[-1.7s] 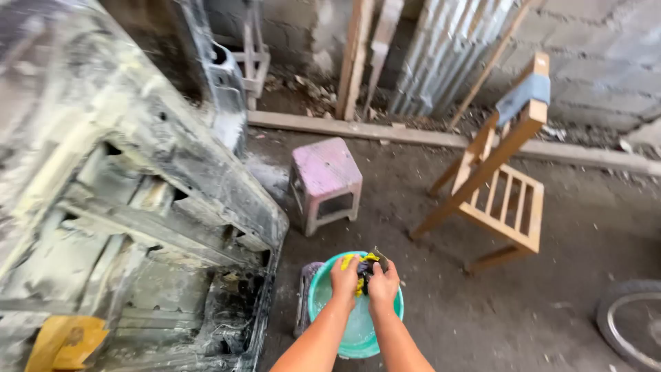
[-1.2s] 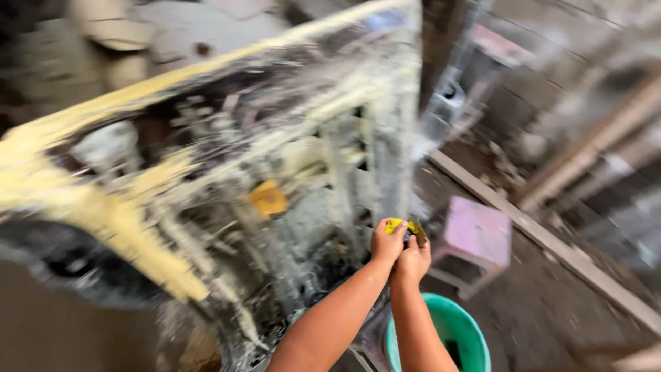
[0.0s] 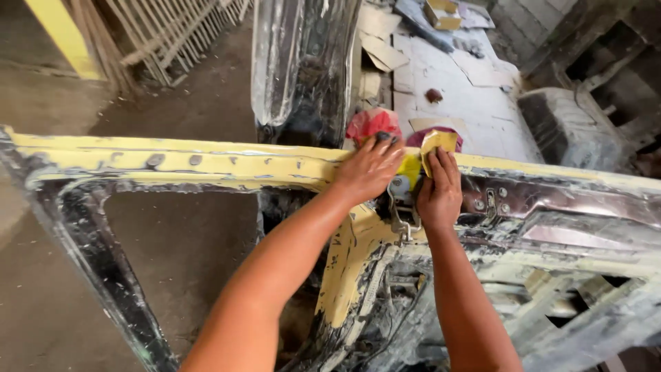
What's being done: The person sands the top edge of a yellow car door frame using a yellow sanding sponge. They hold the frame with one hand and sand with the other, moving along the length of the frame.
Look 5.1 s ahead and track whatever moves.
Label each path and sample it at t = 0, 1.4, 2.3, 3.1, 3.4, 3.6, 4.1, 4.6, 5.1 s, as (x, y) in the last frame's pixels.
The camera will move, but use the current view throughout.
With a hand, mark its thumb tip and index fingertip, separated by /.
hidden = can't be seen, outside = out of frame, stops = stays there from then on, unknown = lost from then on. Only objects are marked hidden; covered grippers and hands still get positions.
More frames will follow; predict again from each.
yellow cloth rag: (407, 167) (258, 132) stops
tan sandpaper piece: (438, 147) (319, 141) (304, 144) (366, 162) (281, 144) (317, 140) (293, 144) (302, 127) (343, 132)
left hand: (392, 167)/(405, 145) (260, 140)/(248, 122) (263, 143)/(251, 124) (260, 141)/(247, 123) stops
right hand: (431, 172)/(432, 152) (298, 168)/(313, 145) (288, 181)/(296, 151) (331, 186)/(350, 160) (257, 188)/(267, 150) (300, 185)/(309, 150) (270, 190)/(278, 151) (263, 181)/(292, 135) (300, 171)/(336, 140)

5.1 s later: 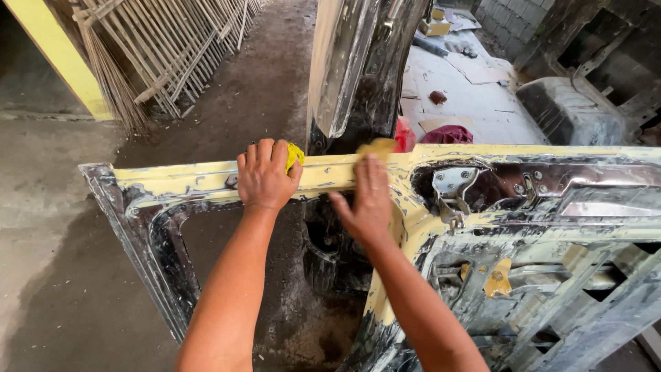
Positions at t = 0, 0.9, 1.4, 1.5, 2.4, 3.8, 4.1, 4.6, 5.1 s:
yellow cloth rag: (294, 155) (293, 157) (295, 156) (294, 157) (293, 157) (351, 160) (390, 156) (222, 162) (225, 164)
tan sandpaper piece: (377, 151) (356, 157) (331, 164) (399, 173) (397, 169) (403, 176) (409, 172) (394, 170) (314, 165)
left hand: (294, 162)/(283, 150) (295, 165)/(285, 147) (296, 166)/(285, 146) (297, 165)/(285, 147) (293, 164)/(284, 148) (347, 169)/(346, 159) (388, 173)/(393, 156) (223, 169)/(216, 157) (230, 172)/(217, 156)
right hand: (336, 193)/(369, 159) (338, 209)/(349, 173) (314, 211)/(322, 173) (363, 202)/(377, 172) (357, 199)/(382, 173) (371, 201)/(393, 177) (366, 203)/(393, 178) (354, 201)/(380, 173) (299, 216)/(302, 173)

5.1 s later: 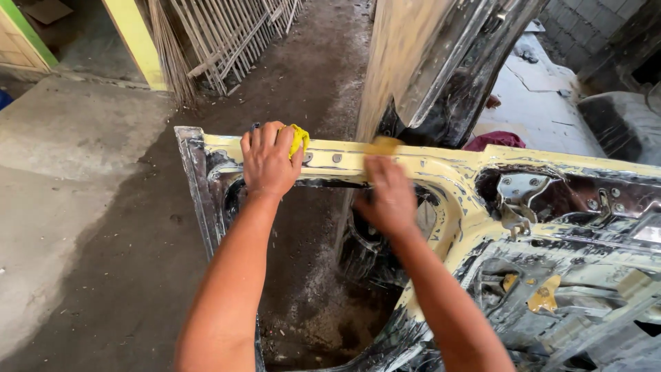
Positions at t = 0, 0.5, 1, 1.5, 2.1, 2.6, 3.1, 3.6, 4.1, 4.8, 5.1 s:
yellow cloth rag: (297, 139) (299, 141) (298, 143) (296, 142) (296, 140) (295, 139) (433, 147) (333, 152) stops
tan sandpaper piece: (382, 149) (331, 138) (341, 132) (397, 151) (457, 162) (395, 150) (465, 166) (392, 158) (469, 173) (480, 179) (371, 151)
left hand: (301, 147)/(292, 131) (301, 148)/(292, 132) (300, 150)/(291, 132) (297, 147)/(289, 133) (298, 147)/(290, 133) (298, 149)/(288, 129) (425, 170)/(427, 143) (328, 159)/(319, 142) stops
right hand: (359, 199)/(370, 156) (308, 199)/(320, 151) (309, 194)/(338, 139) (353, 198)/(375, 156) (415, 194)/(441, 161) (369, 195)/(383, 158) (420, 196)/(452, 166) (359, 196)/(382, 160) (422, 194)/(452, 170) (425, 194)/(464, 175) (345, 203)/(364, 162)

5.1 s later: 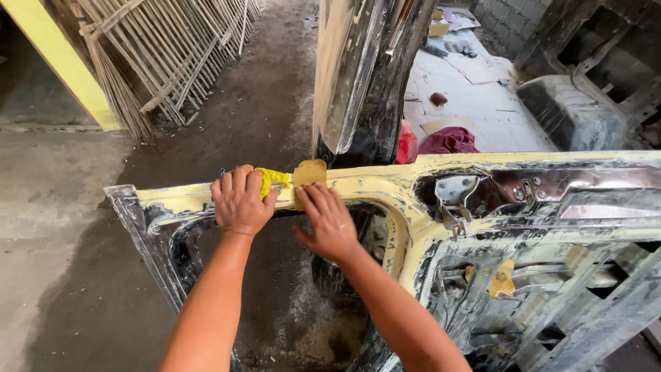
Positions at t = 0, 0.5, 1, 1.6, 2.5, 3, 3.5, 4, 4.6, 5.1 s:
yellow cloth rag: (270, 180) (380, 173) (251, 181) (249, 183) (249, 184) (247, 186) (244, 185) (350, 184) (179, 183) (177, 182)
tan sandpaper piece: (310, 174) (416, 185) (404, 178) (406, 186) (379, 173) (385, 178) (326, 163) (382, 174) (252, 176) (325, 181)
left hand: (270, 187)/(258, 174) (378, 189)/(376, 182) (252, 191)/(239, 179) (250, 190)/(235, 182) (250, 188)/(235, 181) (252, 191)/(238, 182) (250, 193)/(236, 182) (344, 190)/(340, 183) (182, 179)/(167, 177) (181, 178)/(168, 178)
right hand: (293, 228)/(304, 186) (380, 215)/(406, 187) (359, 208)/(389, 180) (367, 210)/(384, 186) (337, 208)/(363, 177) (345, 212)/(363, 178) (306, 218)/(314, 175) (350, 210)/(366, 178) (238, 235)/(239, 194) (307, 220)/(310, 185)

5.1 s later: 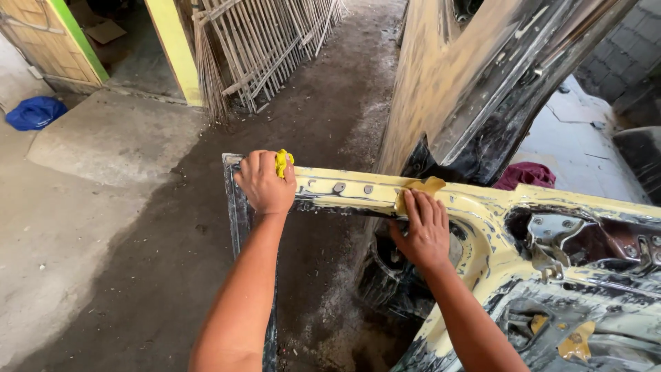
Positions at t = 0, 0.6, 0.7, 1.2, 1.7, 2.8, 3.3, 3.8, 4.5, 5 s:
yellow cloth rag: (283, 162) (283, 162) (284, 163) (284, 162) (284, 160) (282, 160) (297, 167) (477, 203) (356, 167) (355, 169)
tan sandpaper piece: (421, 189) (408, 169) (431, 176) (346, 173) (328, 169) (480, 192) (450, 184) (499, 197) (384, 173) (449, 185)
left hand: (287, 159)/(277, 156) (289, 162)/(278, 159) (289, 161)/(278, 158) (291, 162)/(279, 158) (289, 160)/(278, 156) (289, 158)/(277, 157) (304, 169)/(294, 163) (469, 197)/(467, 195) (359, 169)/(351, 163) (359, 171)/(350, 166)
right hand: (393, 223)/(408, 190) (379, 220)/(397, 178) (389, 223)/(413, 182) (337, 226)/(339, 188) (314, 223)/(324, 182) (431, 215)/(462, 192) (421, 220)/(438, 192) (466, 221)/(481, 201) (370, 219)/(375, 186) (402, 212)/(435, 188)

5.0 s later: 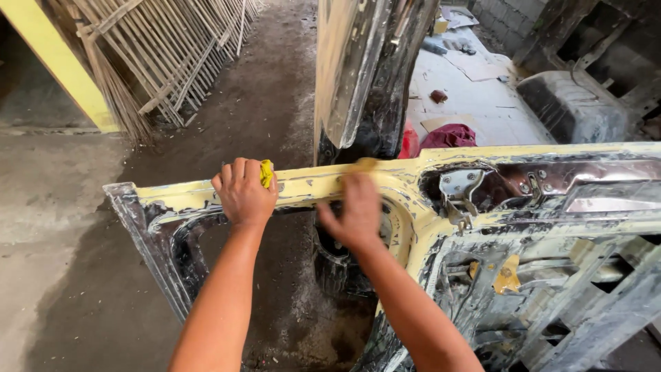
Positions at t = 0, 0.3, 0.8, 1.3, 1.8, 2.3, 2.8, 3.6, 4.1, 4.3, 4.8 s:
yellow cloth rag: (266, 173) (266, 174) (268, 172) (266, 175) (267, 174) (268, 173) (208, 178) (141, 192) stops
tan sandpaper piece: (359, 168) (422, 183) (307, 171) (346, 163) (342, 159) (381, 157) (298, 166) (235, 177) stops
left hand: (272, 174)/(259, 170) (268, 170)/(258, 168) (271, 172)/(260, 169) (270, 173)/(258, 170) (272, 173)/(259, 170) (272, 171)/(259, 168) (210, 194)/(199, 169) (154, 194)/(127, 187) stops
right hand: (322, 205)/(347, 175) (385, 204)/(406, 183) (287, 215)/(302, 182) (308, 211)/(329, 178) (306, 203)/(330, 169) (347, 199)/(369, 166) (283, 217)/(289, 180) (231, 232)/(229, 193) (224, 228)/(234, 196) stops

